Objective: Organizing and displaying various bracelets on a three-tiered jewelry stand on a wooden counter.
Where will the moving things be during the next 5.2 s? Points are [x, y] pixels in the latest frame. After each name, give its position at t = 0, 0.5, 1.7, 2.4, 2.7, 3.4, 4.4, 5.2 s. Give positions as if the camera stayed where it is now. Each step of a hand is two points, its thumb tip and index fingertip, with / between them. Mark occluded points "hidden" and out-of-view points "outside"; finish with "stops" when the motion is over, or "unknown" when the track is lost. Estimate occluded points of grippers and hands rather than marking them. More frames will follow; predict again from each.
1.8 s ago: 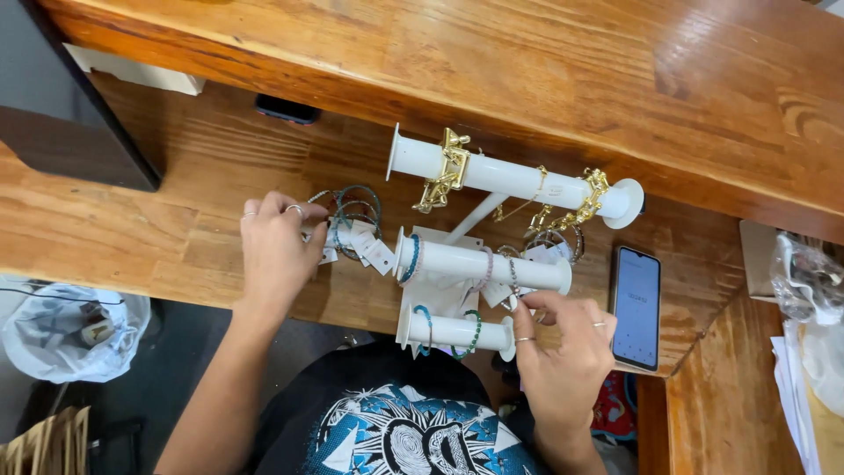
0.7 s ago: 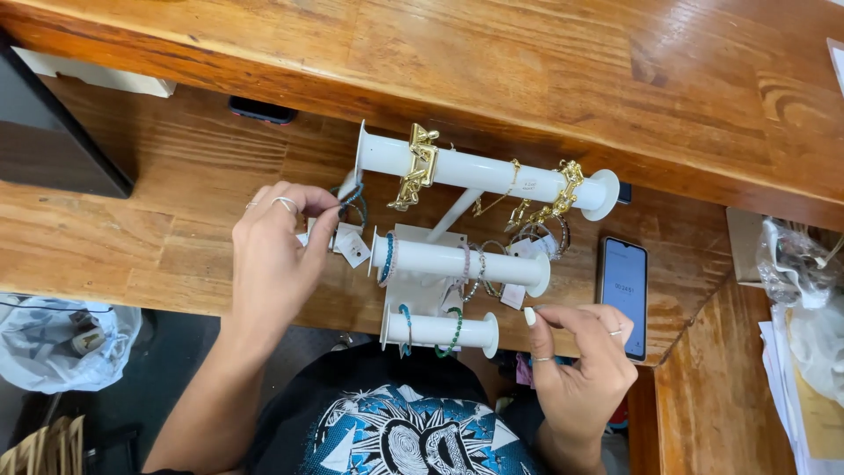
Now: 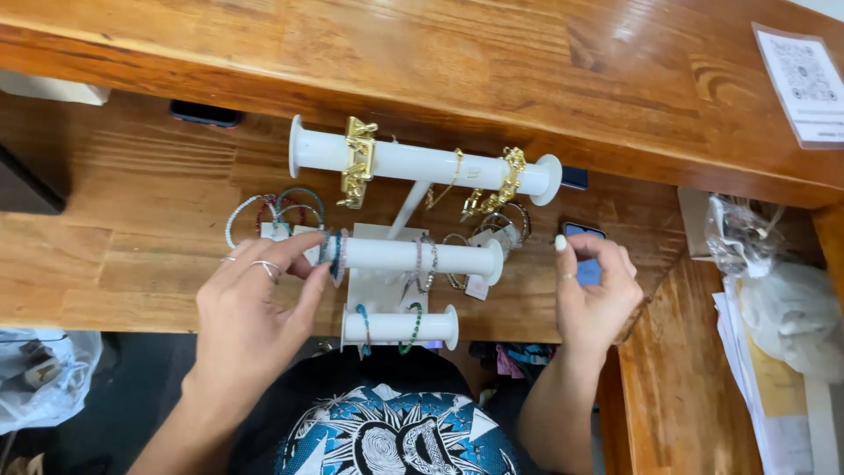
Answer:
yellow multicolor beaded bracelet: hidden hidden [459, 255] [459, 255] [459, 255] [451, 315] [430, 327] [430, 327]
gray beaded bracelet: [301, 224] [301, 224] [301, 224] [301, 224] [301, 224] [301, 224] [272, 217] [318, 313]
left hand: [321, 262]/[320, 238] [352, 268]/[339, 240] [346, 296]/[331, 279] [325, 309]/[323, 299] [346, 320]/[344, 313] [250, 243]/[256, 243] [269, 223]/[269, 235] [307, 302]/[312, 292]
right hand: [562, 238]/[564, 248] [522, 241]/[504, 228] [463, 273]/[469, 274] [523, 249]/[526, 250] [500, 273]/[493, 260] [461, 332]/[469, 335] [481, 341]/[484, 340] [512, 321]/[517, 328]

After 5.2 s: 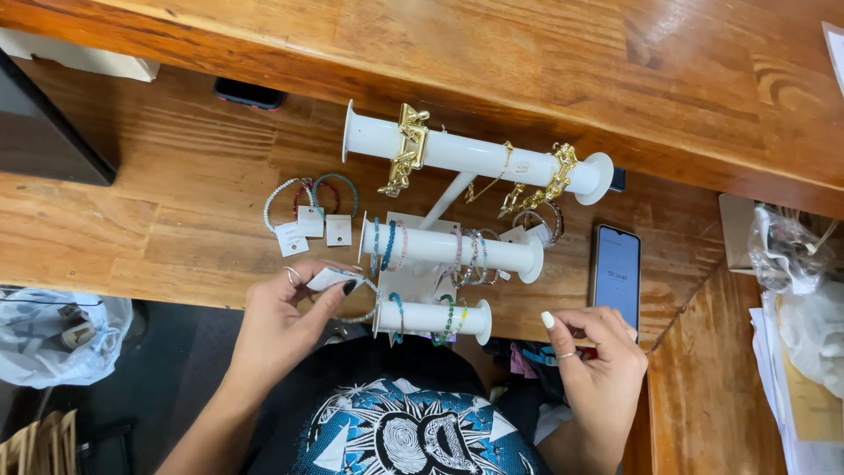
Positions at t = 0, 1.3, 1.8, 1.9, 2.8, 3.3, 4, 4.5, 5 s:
gray beaded bracelet: [353, 298] [402, 316] stops
translucent white beaded bracelet: [485, 253] [485, 253] [548, 285] [560, 300] [513, 260] stops
turquoise beaded bracelet: [335, 195] [335, 195] [335, 195] [335, 195] [335, 195] [335, 195] [361, 139] [364, 147] [367, 146]
left hand: [343, 287]/[348, 277] [371, 398]/[404, 343] [334, 397]/[376, 359] [326, 421]/[373, 358] [276, 196]/[271, 180] [328, 189]/[332, 182] [328, 108]/[333, 109] [342, 82]/[360, 85] [376, 267]/[396, 242]
right hand: [547, 320]/[551, 327] [504, 257]/[491, 231] [560, 287]/[556, 291] [577, 294]/[573, 300] [505, 231]/[504, 222] [521, 229]/[521, 224] [557, 238]/[556, 234] [576, 228]/[574, 226] [517, 233]/[526, 241]

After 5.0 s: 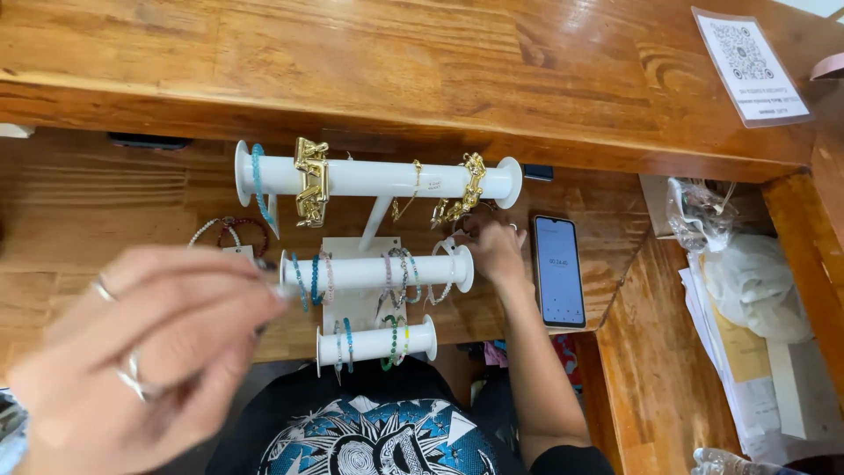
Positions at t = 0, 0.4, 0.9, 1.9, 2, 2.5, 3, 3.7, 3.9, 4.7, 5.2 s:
clear crystal beaded bracelet: [469, 229] [472, 228] [508, 191] [477, 197] stops
red beaded bracelet: [243, 237] [243, 237] [243, 237] [243, 237] [243, 237] [262, 235] [229, 238] [303, 340] [319, 346] [318, 355] [319, 361]
left hand: [266, 323]/[281, 294] [241, 323]/[254, 314] [243, 300]/[256, 288] [204, 236]/[205, 221] [220, 237]/[222, 220] [268, 229]/[250, 208] [233, 251]/[233, 238] [293, 358]/[282, 356] [318, 378]/[308, 377] [333, 370]/[323, 343] [361, 390]/[329, 332]
right hand: [455, 237]/[466, 243] [494, 225]/[493, 217] [535, 197]/[535, 182] [488, 237]/[483, 225] [488, 249]/[483, 242] [519, 247]/[517, 242] [525, 258]/[522, 254] [529, 280]/[524, 278] [519, 282]/[515, 280] [477, 249]/[487, 259] [523, 220]/[519, 217]

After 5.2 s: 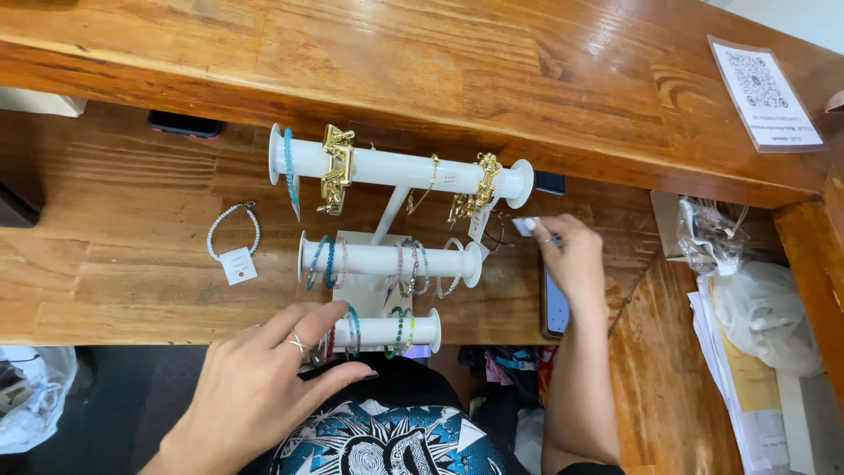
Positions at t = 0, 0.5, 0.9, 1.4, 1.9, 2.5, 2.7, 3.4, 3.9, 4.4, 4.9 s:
gray-blue beaded bracelet: [315, 261] [315, 261] [315, 261] [315, 261] [315, 261] [315, 261] [315, 261] [315, 261] [332, 260] [371, 265] [371, 265]
dark brown beaded bracelet: [508, 227] [575, 206] [514, 179] [517, 187] stops
white pearl bracelet: [233, 231] [233, 231] [233, 231] [233, 231] [233, 231] [238, 236] [256, 247] [287, 253] [312, 266] [314, 263] [318, 262]
dark teal beaded bracelet: [330, 263] [330, 263] [330, 263] [330, 263] [330, 263] [330, 263] [330, 263] [330, 263] [342, 257] [382, 266] [382, 266]
left hand: [366, 369]/[341, 310] [464, 257]/[466, 165] [334, 210]/[306, 163] [182, 201]/[167, 160] [220, 215]/[193, 186] [238, 214]/[226, 208] [221, 241]/[224, 231] [271, 253]/[275, 227] [295, 272]/[307, 255] [307, 277]/[314, 255] [317, 308]/[337, 281]
right hand: [534, 226]/[530, 224] [660, 173]/[637, 185] [564, 158]/[548, 173] [558, 195]/[557, 197] [520, 214]/[522, 212] [506, 241]/[511, 249] [510, 244]/[514, 256] [503, 262]/[507, 275] [348, 271]/[331, 257] [521, 241]/[518, 244] [476, 243]/[496, 222]

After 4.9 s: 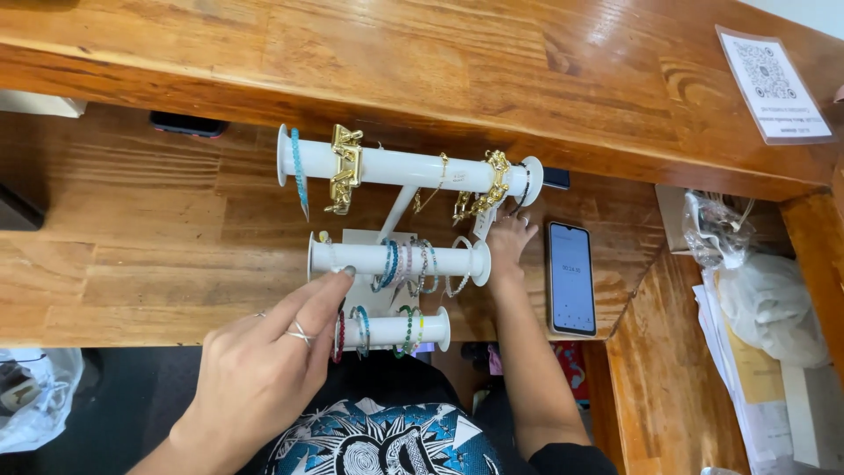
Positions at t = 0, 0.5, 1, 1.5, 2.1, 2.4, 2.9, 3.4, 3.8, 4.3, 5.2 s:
turquoise beaded bracelet: [299, 168] [299, 168] [299, 168] [299, 168] [263, 164] [261, 126] [262, 216] [229, 213] stops
dark brown beaded bracelet: [524, 186] [524, 186] [524, 186] [524, 186] [524, 186] [524, 186] [517, 188] [530, 168] [512, 225] [510, 235] [496, 240]
thin metallic beaded bracelet: [496, 227] [491, 244] [472, 267] [467, 261] stops
chunky gold rectangular-link bracelet: [344, 168] [344, 168] [344, 168] [344, 168] [344, 168] [344, 168] [344, 168] [344, 168] [344, 168] [344, 167] [239, 152]
left hand: [324, 306]/[344, 279] [372, 278]/[373, 250] [366, 276]/[357, 252] [299, 199]/[276, 193] [266, 175]/[271, 193] [226, 133]/[248, 161] [243, 226]/[234, 243] [266, 213]/[265, 201] [329, 164]/[307, 129] [355, 163]/[347, 128] [202, 152]/[161, 98]
right hand: [479, 237]/[498, 216] [515, 251]/[512, 251] [487, 289]/[489, 290] [484, 298]/[487, 297] [500, 275]/[500, 271] [512, 245]/[514, 241] [490, 213]/[493, 218] [560, 170]/[559, 168] [522, 208]/[518, 202] [515, 233]/[506, 227] [510, 224]/[508, 207]

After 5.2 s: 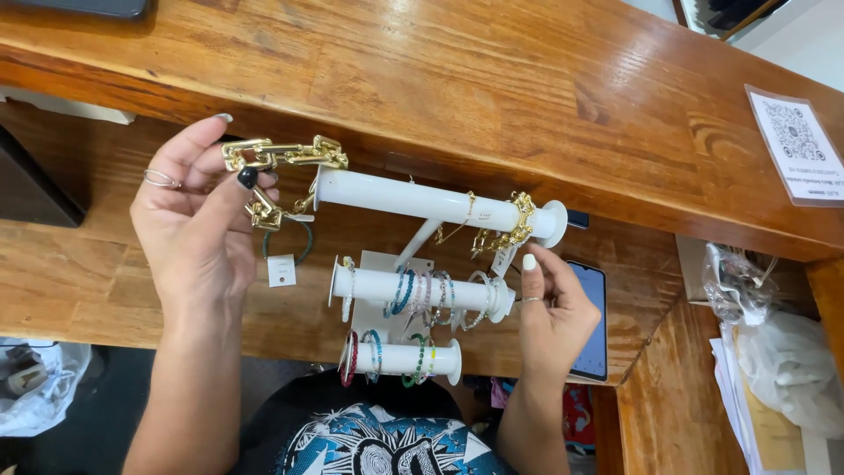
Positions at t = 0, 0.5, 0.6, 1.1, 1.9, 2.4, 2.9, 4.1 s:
clear crystal beaded bracelet: [520, 226] [528, 228] [541, 228] [559, 228] [517, 254] [497, 276] stops
white pearl bracelet: [348, 284] [348, 284] [348, 284] [348, 284] [348, 284] [348, 284] [344, 281] [311, 256]
chunky gold rectangular-link bracelet: [283, 178] [281, 203] [278, 218] [263, 231] [248, 235] stops
left hand: [250, 176]/[220, 124] [261, 187]/[243, 158] [258, 197]/[243, 171] [248, 220]/[228, 198] [354, 308]/[328, 313] [366, 297]/[353, 289] [355, 292]/[348, 273] [301, 235]/[299, 222]
right hand: [533, 266]/[532, 248] [535, 248]/[535, 244] [552, 252]/[554, 247] [581, 244]/[582, 234] [514, 254]/[512, 256] [552, 259]/[548, 263] [506, 255]/[516, 245] [500, 335]/[505, 331]

